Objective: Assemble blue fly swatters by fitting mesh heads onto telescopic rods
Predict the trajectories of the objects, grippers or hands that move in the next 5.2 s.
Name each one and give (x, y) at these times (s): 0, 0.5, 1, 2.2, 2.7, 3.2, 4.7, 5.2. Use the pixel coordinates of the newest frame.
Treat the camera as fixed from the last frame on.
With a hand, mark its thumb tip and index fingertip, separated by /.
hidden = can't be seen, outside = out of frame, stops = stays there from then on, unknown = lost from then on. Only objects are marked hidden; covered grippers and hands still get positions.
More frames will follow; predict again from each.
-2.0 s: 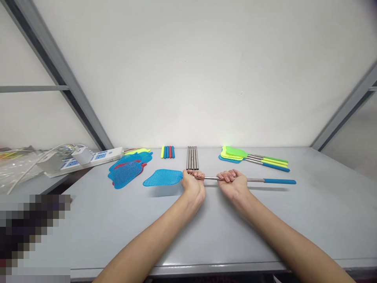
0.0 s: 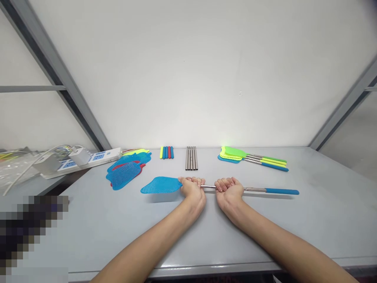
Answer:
blue fly swatter with telescopic metal rod: (212, 186) (212, 188) (211, 190) (219, 171) (214, 174) (214, 174) (213, 180) (213, 181)
left hand: (182, 175)/(190, 182) (185, 176)/(192, 185) (188, 178)/(194, 187) (199, 164)/(203, 171) (196, 164)/(201, 170) (184, 164)/(189, 165) (179, 170)/(187, 171) (183, 170)/(185, 177)
right hand: (230, 178)/(233, 188) (229, 179)/(231, 189) (226, 181)/(229, 192) (238, 160)/(242, 169) (232, 164)/(237, 172) (232, 167)/(235, 168) (230, 172)/(234, 175) (229, 173)/(233, 175)

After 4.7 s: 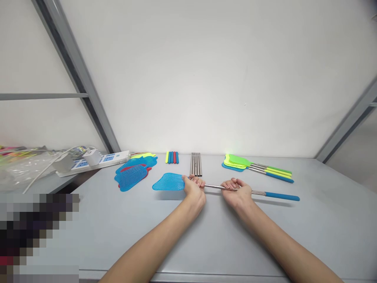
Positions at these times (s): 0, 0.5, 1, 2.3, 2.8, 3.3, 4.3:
blue fly swatter with telescopic metal rod: (217, 187) (217, 188) (216, 187) (217, 195) stops
left hand: (185, 175)/(192, 177) (189, 175)/(190, 182) (190, 176)/(190, 182) (192, 182)/(192, 190) (194, 185)/(194, 192) stops
right hand: (235, 180)/(238, 183) (234, 181)/(237, 183) (231, 182)/(236, 184) (232, 188)/(236, 192) stops

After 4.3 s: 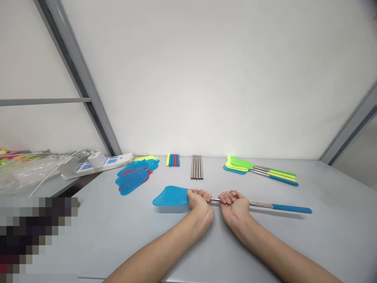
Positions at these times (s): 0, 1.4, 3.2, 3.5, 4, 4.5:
blue fly swatter with telescopic metal rod: (218, 200) (222, 193) (227, 184) (229, 186) stops
left hand: (196, 188)/(196, 195) (202, 182)/(204, 186) (203, 173)/(208, 183) (207, 174)/(208, 185) (208, 175)/(211, 188) (210, 176)/(212, 190)
right hand: (232, 191)/(236, 196) (233, 187)/(239, 191) (240, 183)/(247, 185) (243, 183)/(249, 186) (246, 182)/(249, 188) (244, 183)/(247, 189)

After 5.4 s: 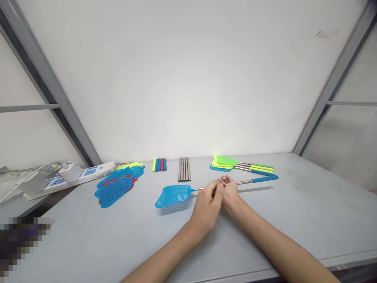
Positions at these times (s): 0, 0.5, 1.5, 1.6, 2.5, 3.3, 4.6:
blue fly swatter with telescopic metal rod: (217, 186) (212, 185) (214, 191) (212, 192) (211, 194) (213, 196) (214, 193)
left hand: (223, 185)/(222, 200) (199, 176)/(194, 169) (183, 177)/(182, 180) (180, 177)/(181, 179) (182, 179)/(183, 181) (186, 179)/(187, 181) (190, 179)/(185, 173)
right hand: (224, 176)/(226, 181) (226, 174)/(229, 179) (228, 180)/(230, 187) (227, 182)/(229, 190) (225, 184)/(228, 191) (223, 185)/(226, 192) (222, 183)/(226, 188)

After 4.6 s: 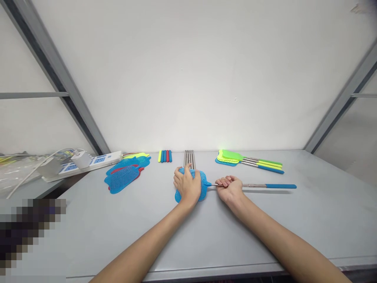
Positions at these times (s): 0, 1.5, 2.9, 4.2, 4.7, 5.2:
blue fly swatter with telescopic metal rod: (219, 186) (220, 185) (223, 185) (223, 185) (222, 184) (203, 181)
left hand: (195, 170)/(190, 165) (199, 174)/(196, 172) (218, 182)/(218, 187) (219, 186)/(220, 186) (216, 181)/(215, 186) (200, 184)/(196, 188)

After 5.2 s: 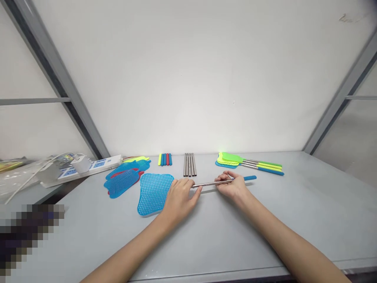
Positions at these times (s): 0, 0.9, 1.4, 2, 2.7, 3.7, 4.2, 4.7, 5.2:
blue fly swatter with telescopic metal rod: (203, 184) (201, 192) (203, 195) stops
left hand: (201, 186)/(196, 191) (196, 194)/(191, 201) (199, 197)/(193, 206) stops
right hand: (226, 174)/(228, 174) (234, 171)/(236, 175) (229, 174)/(231, 179) (228, 173)/(231, 178) (227, 174)/(230, 179) stops

